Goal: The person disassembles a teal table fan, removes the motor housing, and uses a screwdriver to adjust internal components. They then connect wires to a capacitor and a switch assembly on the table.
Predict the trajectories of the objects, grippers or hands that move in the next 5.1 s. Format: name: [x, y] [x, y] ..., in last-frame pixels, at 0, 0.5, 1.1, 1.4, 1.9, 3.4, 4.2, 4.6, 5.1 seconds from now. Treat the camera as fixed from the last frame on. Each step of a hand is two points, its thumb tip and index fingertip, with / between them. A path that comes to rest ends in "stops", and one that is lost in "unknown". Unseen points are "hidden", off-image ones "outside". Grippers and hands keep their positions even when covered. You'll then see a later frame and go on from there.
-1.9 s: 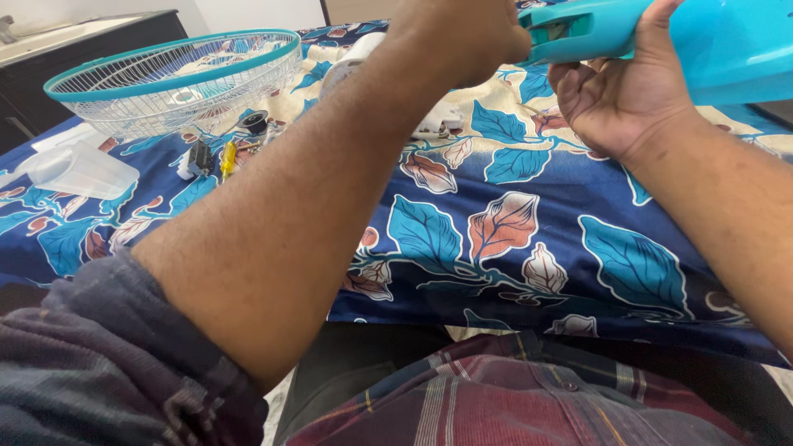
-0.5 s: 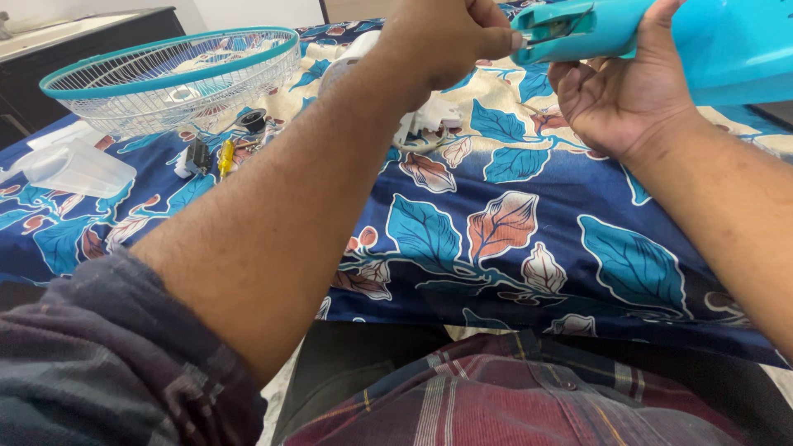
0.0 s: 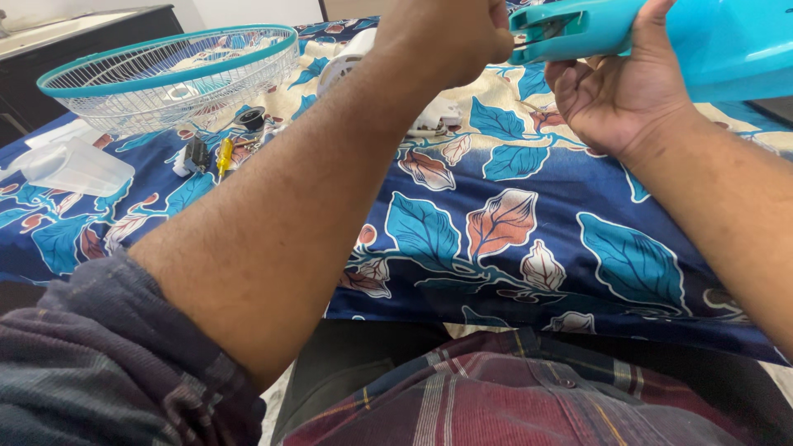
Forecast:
teal fan base with neck: [696, 35] [696, 36] [682, 31] [675, 11] [674, 23] stops
white motor cable: [513, 60] [504, 85] [494, 113] [485, 121] [477, 124] [469, 124] [474, 126] [472, 123] [371, 149]
left hand: [502, 40]/[494, 24] [526, 40]/[506, 31] [519, 112]/[512, 106] [507, 121]/[501, 117] [494, 125]/[487, 125] [481, 120]/[481, 123] [492, 124]/[488, 127] [489, 118]/[486, 124] [486, 113]/[497, 102]
right hand: outside/[567, 20] outside/[563, 23] [582, 32]/[553, 50] [570, 44]/[528, 73] [507, 130]/[498, 92] [507, 113]/[507, 129] [513, 108]/[504, 98] [514, 98]/[519, 94] [507, 121]/[515, 127]

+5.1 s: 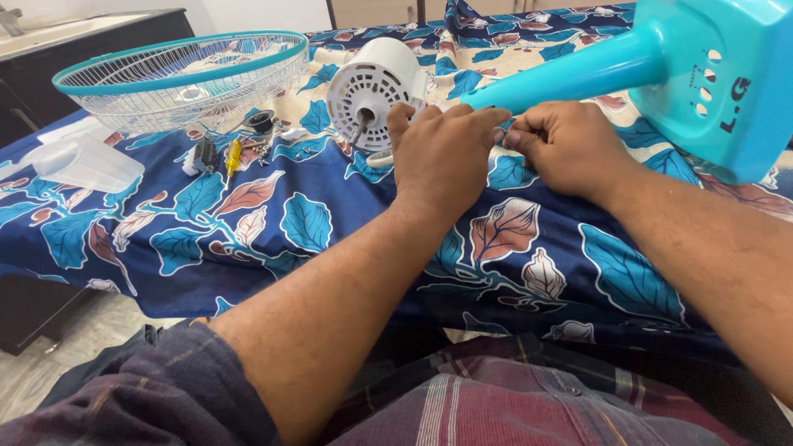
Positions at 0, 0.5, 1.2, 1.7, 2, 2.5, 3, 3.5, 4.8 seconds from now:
teal fan base with neck: [667, 56] [667, 56] [674, 41] [696, 58] [693, 60] [692, 60] [681, 61] [677, 71] [658, 59]
white motor cable: [379, 160] [378, 159] [370, 164] [504, 74] [502, 79] [497, 93] [492, 101] [488, 108] [471, 124]
left hand: [492, 130]/[502, 120] [505, 138]/[501, 141] [487, 123]/[478, 131] [500, 75]/[486, 86] [492, 87]/[482, 89] [485, 101]/[476, 96] [500, 118]/[451, 47] [466, 117]/[445, 70] [452, 134]/[439, 129]
right hand: [510, 138]/[517, 144] [520, 109]/[515, 146] [581, 43]/[564, 64] [623, 15]/[595, 53] [617, 25]/[589, 57] [603, 33]/[583, 58] [593, 45]/[573, 73] [587, 47]/[569, 77] [579, 56]/[564, 77]

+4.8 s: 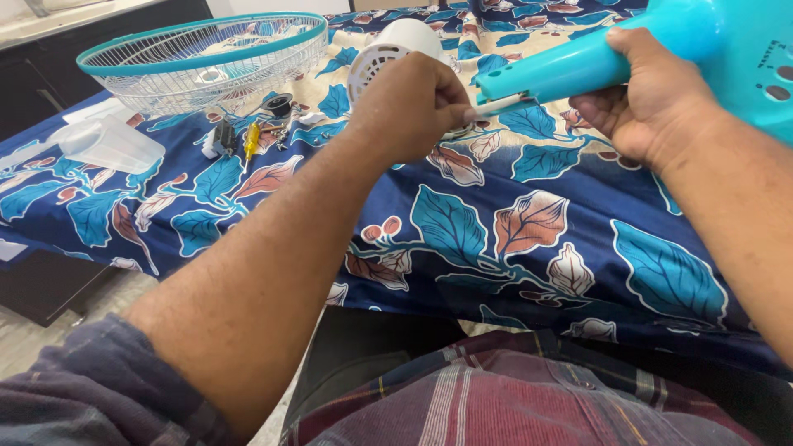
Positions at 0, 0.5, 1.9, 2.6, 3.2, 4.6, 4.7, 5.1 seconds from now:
teal fan base with neck: [706, 33] [705, 32] [690, 23] [691, 28] [696, 24] [583, 5] [548, 7] [575, 18]
white motor cable: [496, 107] [495, 99] [487, 109] [487, 109] [462, 115] hidden hidden hidden
left hand: [475, 116]/[461, 111] [471, 105]/[468, 107] [466, 109]/[457, 117] [467, 107]/[457, 118] [470, 116]/[470, 119] [514, 101]/[502, 110] [515, 109]/[496, 123] [507, 146]/[445, 105]
right hand: [616, 32]/[598, 56] [620, 30]/[597, 53] [611, 35]/[593, 59] [606, 36]/[584, 59] [605, 34]/[586, 55] [536, 39]/[509, 59] [520, 45]/[496, 72] [522, 87]/[513, 93]

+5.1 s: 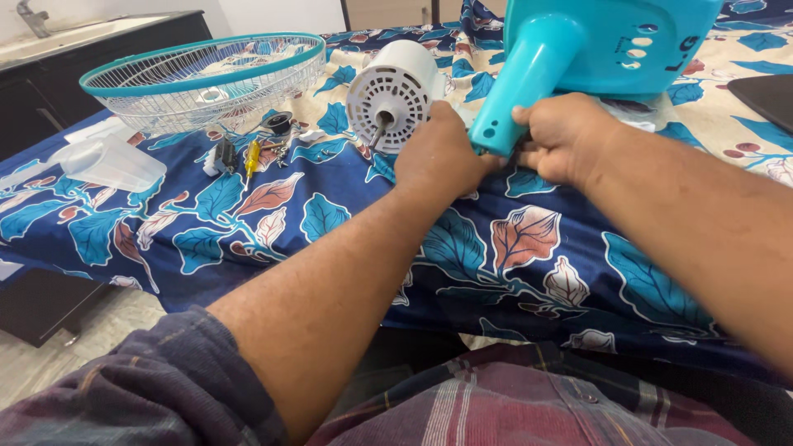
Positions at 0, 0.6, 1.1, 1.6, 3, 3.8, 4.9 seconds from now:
teal fan base with neck: [564, 43] [512, 65] [512, 65] [512, 65] [512, 65] [578, 48] [506, 38]
white motor cable: hidden hidden hidden hidden [461, 185] hidden [507, 114]
yellow screwdriver: [253, 161] [253, 161] [238, 163] [226, 167] [423, 130] [547, 185] [540, 127]
left hand: [503, 163]/[442, 124] [354, 162]/[339, 146] [224, 192]/[197, 185] [174, 159]/[175, 164] [416, 157]/[395, 147] [507, 158]/[491, 97] [500, 133]/[493, 132]
right hand: [515, 106]/[507, 112] [314, 93]/[322, 67] [247, 168]/[239, 162] [225, 181]/[224, 162] [468, 48]/[470, 86] [532, 162]/[533, 174] [536, 140]/[532, 141]

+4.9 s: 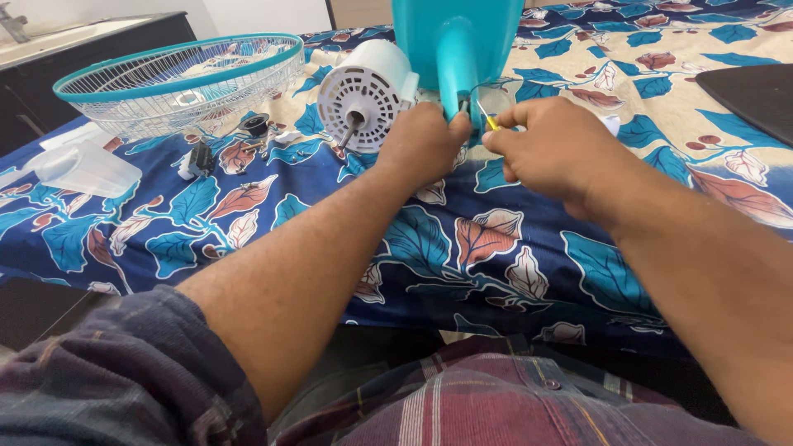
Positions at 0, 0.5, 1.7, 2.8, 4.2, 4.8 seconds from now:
white motor cable: [465, 111] [480, 121] [484, 120] [490, 147] [499, 170] [499, 182]
yellow screwdriver: [491, 124] hidden [509, 127] [503, 108] [574, 82] [569, 69]
left hand: [460, 131]/[455, 130] [466, 136]/[466, 134] [494, 141]/[449, 91] [491, 113]/[441, 101] [500, 102]/[507, 110] [479, 61]/[507, 92]
right hand: [485, 137]/[483, 137] [505, 132]/[493, 131] [505, 140]/[512, 128] [520, 117]/[510, 116] [508, 108]/[541, 97] [523, 93]/[554, 87]

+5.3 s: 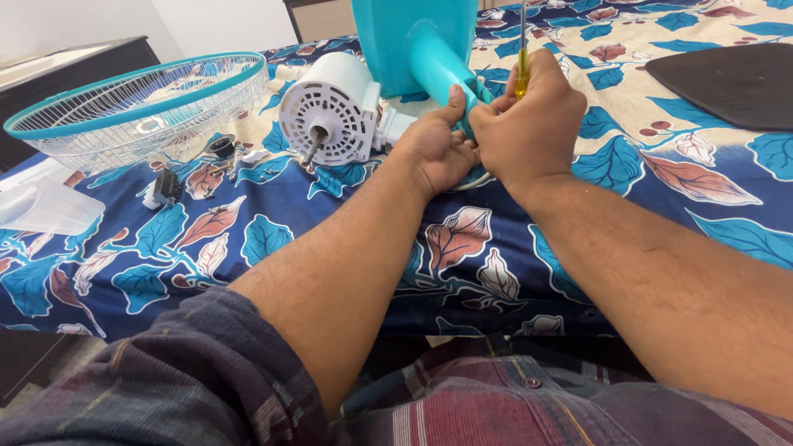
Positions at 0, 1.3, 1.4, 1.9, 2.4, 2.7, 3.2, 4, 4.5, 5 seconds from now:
teal fan base with neck: [423, 41] [422, 28] [422, 29] [432, 38] [439, 27] [422, 29] [467, 29] [436, 26] [467, 31] [479, 27]
white motor cable: [473, 181] [480, 178] [480, 178] [479, 175] [474, 164] [473, 155] [474, 149] [481, 111] [471, 121] [463, 133]
yellow screwdriver: [523, 68] [533, 64] [530, 63] [535, 68] [537, 71] [513, 84] [505, 102] [514, 93] [508, 91] [546, 68]
left hand: [453, 86]/[482, 109] [461, 83]/[485, 97] [463, 85]/[484, 99] [460, 86]/[484, 102] [465, 71]/[466, 77] [446, 51]/[450, 61] [465, 63]/[461, 64] [450, 58]/[452, 75] [462, 67]/[474, 92] [467, 73]/[475, 89]
right hand: [488, 99]/[517, 91] [510, 76]/[529, 74] [506, 80]/[529, 72] [492, 98]/[522, 87] [470, 85]/[516, 86] [465, 123]/[498, 99] [453, 131]/[455, 123] [456, 135]/[476, 119] [449, 138]/[469, 111] [483, 75]/[528, 84]

